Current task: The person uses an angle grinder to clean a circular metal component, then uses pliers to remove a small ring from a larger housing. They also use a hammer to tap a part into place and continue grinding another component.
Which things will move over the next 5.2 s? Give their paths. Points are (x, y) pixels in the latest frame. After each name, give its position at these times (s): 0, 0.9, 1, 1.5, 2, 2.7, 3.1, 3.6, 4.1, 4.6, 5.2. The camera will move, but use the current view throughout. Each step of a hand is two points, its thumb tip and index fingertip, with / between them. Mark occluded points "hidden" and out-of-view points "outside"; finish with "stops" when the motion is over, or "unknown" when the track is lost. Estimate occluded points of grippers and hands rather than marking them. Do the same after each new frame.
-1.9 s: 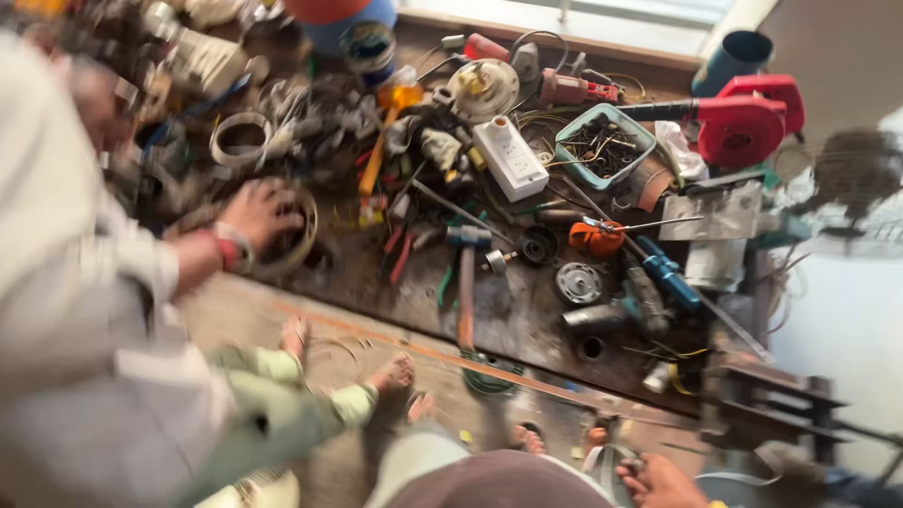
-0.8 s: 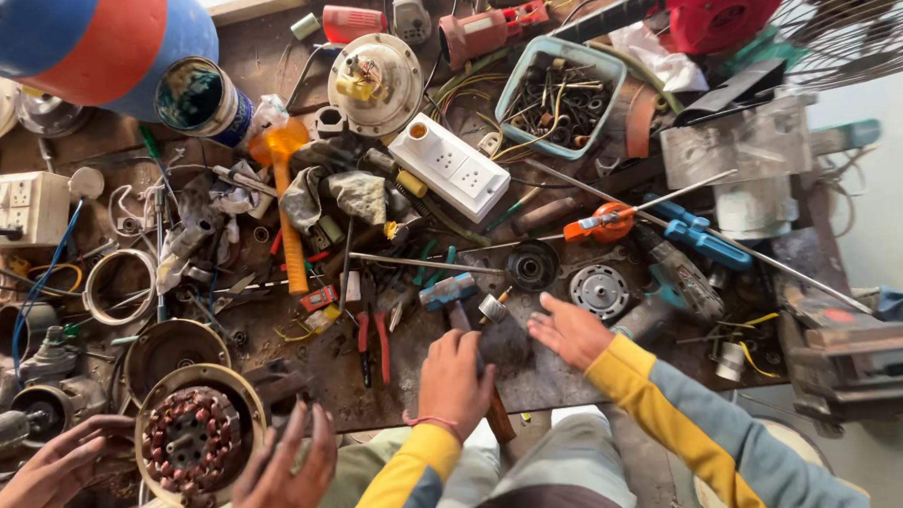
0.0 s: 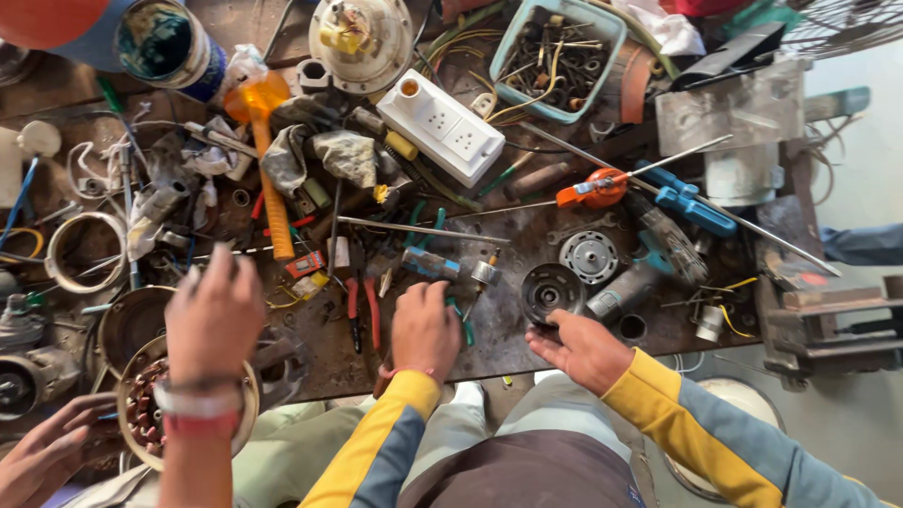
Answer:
black round motor end cover: (552, 294) (584, 362) (590, 367) (604, 367) (606, 345) (569, 393) (566, 413) (570, 443) (560, 463) (547, 466) (516, 403)
small metal rotor with shaft: (484, 272) (507, 299) (509, 295) (526, 280) (552, 239) (530, 253) stops
left hand: (451, 310)/(441, 281) (520, 306)/(508, 296) (523, 303)/(509, 290) (545, 285)/(517, 273) (547, 251)/(523, 244) (521, 352)/(536, 347) (514, 373)/(528, 360) (528, 440)/(531, 401) (530, 449)/(517, 397) (523, 449)/(530, 421) (367, 397)/(356, 378)
right hand: (552, 317)/(539, 323) (581, 378)/(568, 378) (587, 383)/(574, 384) (592, 384)/(580, 386) (600, 361)/(590, 362) (567, 379)/(561, 366) (565, 396)/(559, 377) (595, 354)/(581, 367) (591, 360)/(566, 361) (581, 364)/(556, 363) (552, 341)/(540, 355)

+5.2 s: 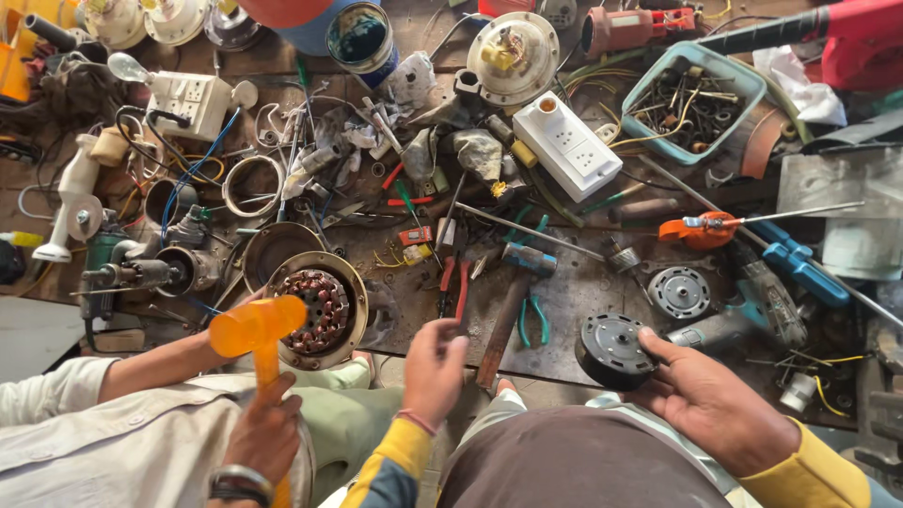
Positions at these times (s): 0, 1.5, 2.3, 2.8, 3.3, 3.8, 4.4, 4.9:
black round motor end cover: (617, 350) (617, 326) (634, 327) (647, 352) (656, 353) (686, 370) (666, 357) (647, 344)
grey cast metal flange ring: (372, 310) (377, 325) (382, 318) (384, 316) (343, 311) (457, 332) (627, 336) (652, 329)
left hand: (463, 339)/(456, 322) (353, 365)/(338, 343) (441, 183)/(450, 181) (372, 342)/(378, 322) (329, 317)/(330, 315) (442, 334)/(441, 328) (618, 316)/(614, 307) (656, 381)/(663, 297)
right hand: (646, 331)/(628, 346) (651, 313)/(629, 324) (664, 317)/(650, 344) (675, 343)/(660, 369) (684, 348)/(671, 370) (717, 375)/(690, 385) (702, 357)/(680, 350) (670, 354)/(663, 350)

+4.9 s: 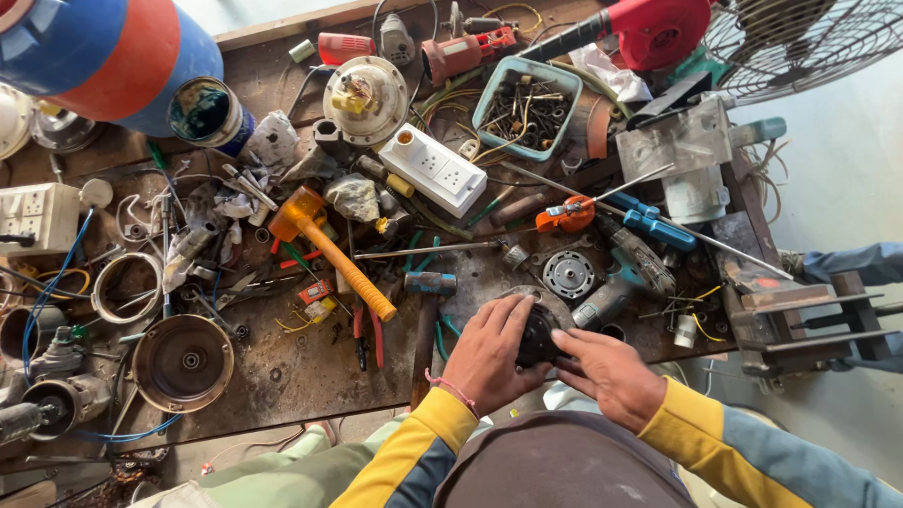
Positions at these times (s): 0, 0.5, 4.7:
black round motor end cover: (538, 336) (526, 331) (517, 302)
left hand: (546, 371)/(531, 294) (531, 372)/(505, 296) outside
right hand: (562, 336)/(558, 334) (567, 337)/(562, 348) (544, 318)/(546, 334)

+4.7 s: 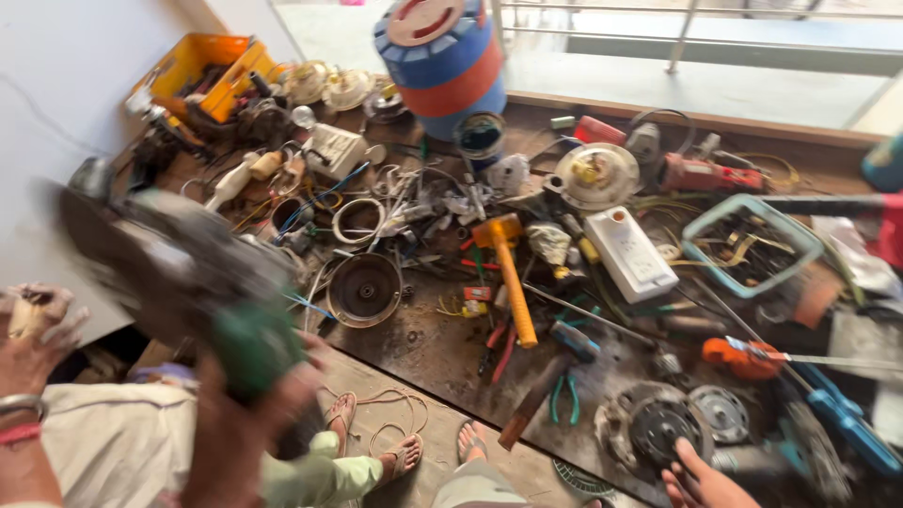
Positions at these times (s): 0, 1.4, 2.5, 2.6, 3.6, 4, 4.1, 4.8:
black round motor end cover: (663, 430) hidden hidden (765, 489) (765, 489) (765, 489) (765, 489) (746, 486)
green angle grinder: (233, 317) (791, 474) (721, 491) (684, 471) (665, 361) (682, 367) (679, 369) (813, 471)
left hand: (310, 378)/(289, 337) outside/(716, 492) (598, 440)/(611, 474) (611, 430)/(642, 477) (681, 339)/(697, 349) (717, 355)/(710, 347) (727, 372)/(710, 354) outside/(782, 445)
right hand: (690, 460)/(682, 476) (746, 490)/(729, 444) (691, 448)/(671, 462) (664, 433)/(638, 455) (681, 438)/(643, 481) (698, 455)/(663, 499) (711, 482)/outside outside

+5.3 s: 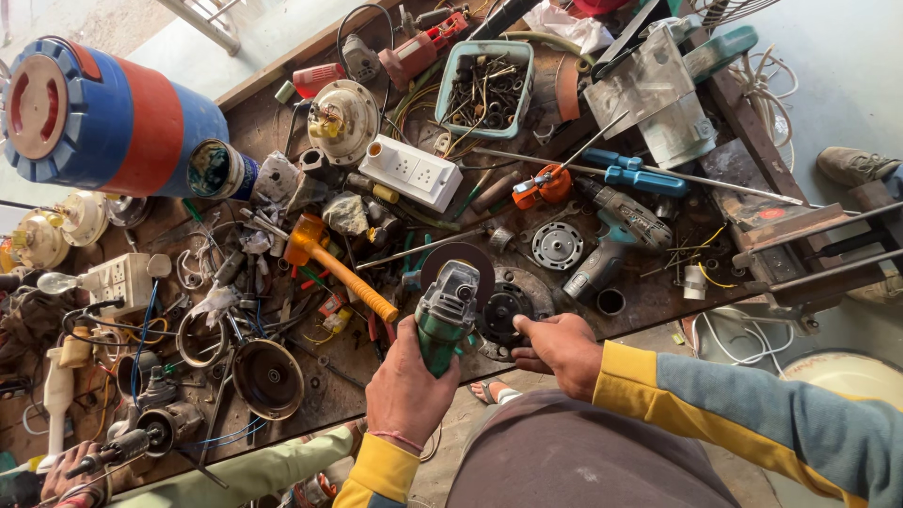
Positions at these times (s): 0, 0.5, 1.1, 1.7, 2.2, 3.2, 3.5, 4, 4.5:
green angle grinder: (444, 317) (446, 317) (449, 317) (446, 316) (451, 317) (449, 315) (449, 314) (450, 316) (426, 310)
left hand: (454, 358)/(416, 315) (457, 358)/(419, 316) (462, 359)/(420, 317) (461, 357)/(417, 315) (463, 358)/(420, 315) (463, 355)/(423, 315) (462, 353)/(422, 314) (463, 356)/(421, 315) (457, 328)/(431, 300)
right hand: (519, 320)/(528, 331) (520, 321)/(530, 331) (520, 322)/(526, 334) (519, 321)/(526, 333) (519, 322)/(524, 334) (520, 321)/(525, 333) (519, 321)/(522, 333) (519, 321)/(522, 334) (528, 295)/(532, 288)

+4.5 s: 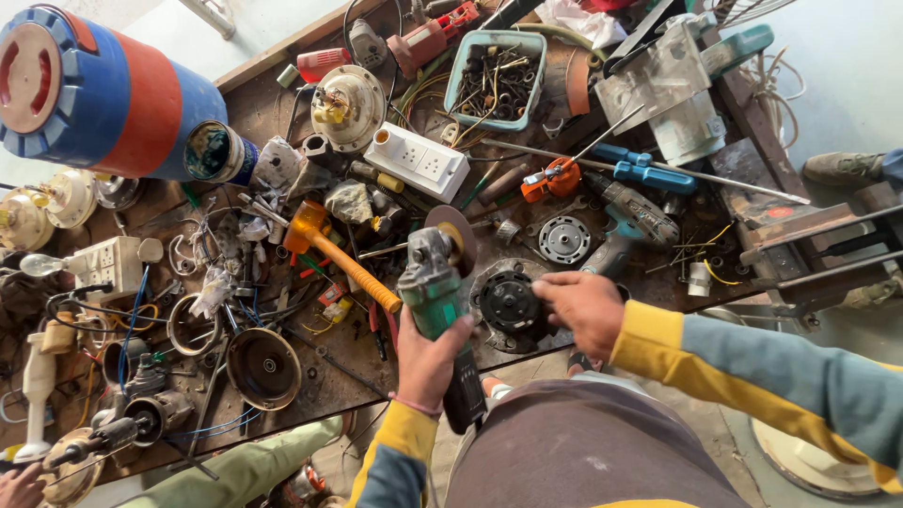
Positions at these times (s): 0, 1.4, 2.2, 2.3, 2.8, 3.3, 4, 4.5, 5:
green angle grinder: (437, 303) (449, 317) (450, 317) (451, 316) (452, 316) (455, 316) (458, 315) (437, 316) (461, 262)
left hand: (469, 322)/(442, 293) (460, 362)/(424, 320) (462, 361)/(424, 319) (462, 361)/(424, 318) (464, 361)/(427, 319) (468, 359)/(428, 318) (470, 360)/(430, 315) (471, 340)/(438, 308) (492, 287)/(458, 256)
right hand: (537, 289)/(541, 283) (525, 315)/(523, 339) (525, 316)/(522, 338) (524, 316)/(522, 338) (525, 316)/(520, 338) (526, 315)/(522, 339) (527, 315)/(523, 338) (542, 306)/(542, 302) (526, 319)/(529, 335)

